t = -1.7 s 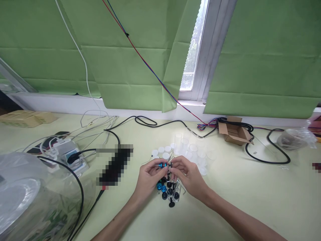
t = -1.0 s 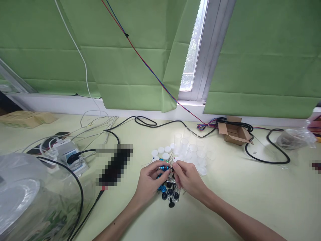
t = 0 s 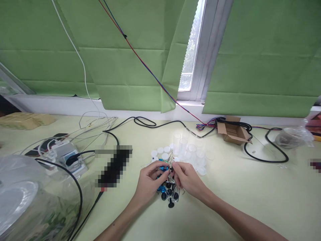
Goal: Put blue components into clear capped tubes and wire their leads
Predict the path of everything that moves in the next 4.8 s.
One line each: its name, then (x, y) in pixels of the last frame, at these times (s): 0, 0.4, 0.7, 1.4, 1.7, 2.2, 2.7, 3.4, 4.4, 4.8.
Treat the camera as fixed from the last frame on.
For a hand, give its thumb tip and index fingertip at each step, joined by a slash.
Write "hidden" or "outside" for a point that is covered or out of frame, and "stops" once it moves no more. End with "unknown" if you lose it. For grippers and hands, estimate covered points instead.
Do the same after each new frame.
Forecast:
right hand: (172, 162)/(173, 177) (169, 167)/(171, 170) (170, 164)/(173, 176) (168, 167)/(170, 168) (169, 165)/(172, 172) (171, 161)/(173, 176) (169, 165)/(173, 173) (169, 167)/(172, 169) (170, 166)/(171, 170) (171, 162)/(174, 177)

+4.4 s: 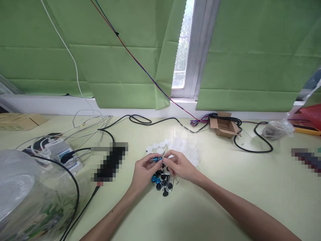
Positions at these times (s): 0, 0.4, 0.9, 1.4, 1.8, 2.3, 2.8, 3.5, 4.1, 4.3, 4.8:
right hand: (162, 158)/(164, 163) (164, 155)/(167, 169) (163, 159)/(164, 161) (164, 154)/(166, 167) (162, 159)/(164, 161) (164, 154)/(166, 168) (162, 157)/(165, 164) (162, 157)/(165, 163) (165, 153)/(168, 169) (164, 155)/(166, 163) (164, 155)/(167, 169)

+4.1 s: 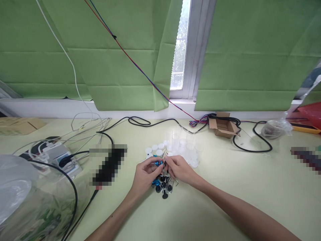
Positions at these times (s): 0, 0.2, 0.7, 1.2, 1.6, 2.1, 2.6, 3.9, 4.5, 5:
left hand: (165, 164)/(164, 161) (163, 163)/(162, 160) (164, 165)/(163, 161) (162, 163)/(161, 160) (163, 163)/(163, 160) (158, 159)/(162, 158) stops
right hand: (164, 155)/(167, 171) (163, 157)/(165, 165) (163, 156)/(167, 171) (161, 159)/(164, 164) (162, 157)/(167, 168) (162, 158)/(165, 165) (162, 157)/(166, 170) (161, 161)/(165, 169) (162, 160)/(165, 167) (161, 165)/(164, 164)

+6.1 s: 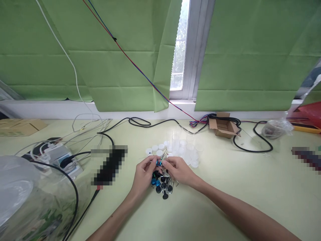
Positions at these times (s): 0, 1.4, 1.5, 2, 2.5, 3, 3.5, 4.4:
right hand: (162, 161)/(166, 172) (164, 167)/(164, 166) (164, 165)/(165, 169) (163, 169)/(164, 165) (165, 165)/(168, 174) (164, 168)/(164, 167) stops

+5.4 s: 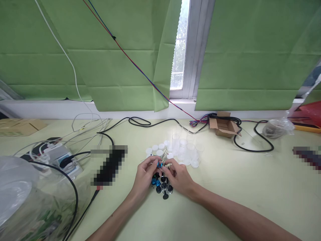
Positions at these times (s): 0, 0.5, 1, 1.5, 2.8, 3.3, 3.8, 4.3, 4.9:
right hand: (164, 168)/(164, 167) (165, 167)/(165, 167) (166, 165)/(167, 173) (165, 168)/(164, 169) (166, 165)/(168, 174) (165, 167)/(165, 170) (165, 167)/(165, 169) (165, 167)/(166, 174) (164, 170)/(164, 168)

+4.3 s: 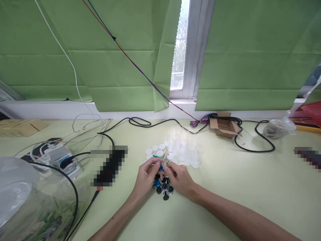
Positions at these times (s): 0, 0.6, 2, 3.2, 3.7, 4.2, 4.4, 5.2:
left hand: (162, 162)/(164, 162) (161, 161)/(163, 161) (162, 161)/(164, 162) (164, 163)/(164, 164) (164, 163)/(165, 164) (158, 162)/(160, 160) (156, 162)/(161, 159) (163, 181)/(175, 179)
right hand: (166, 168)/(167, 175) (164, 171)/(165, 169) (166, 167)/(166, 171) (165, 168)/(165, 170) (165, 168)/(165, 171) (166, 166)/(166, 169) (167, 164)/(166, 165) (176, 165)/(178, 171)

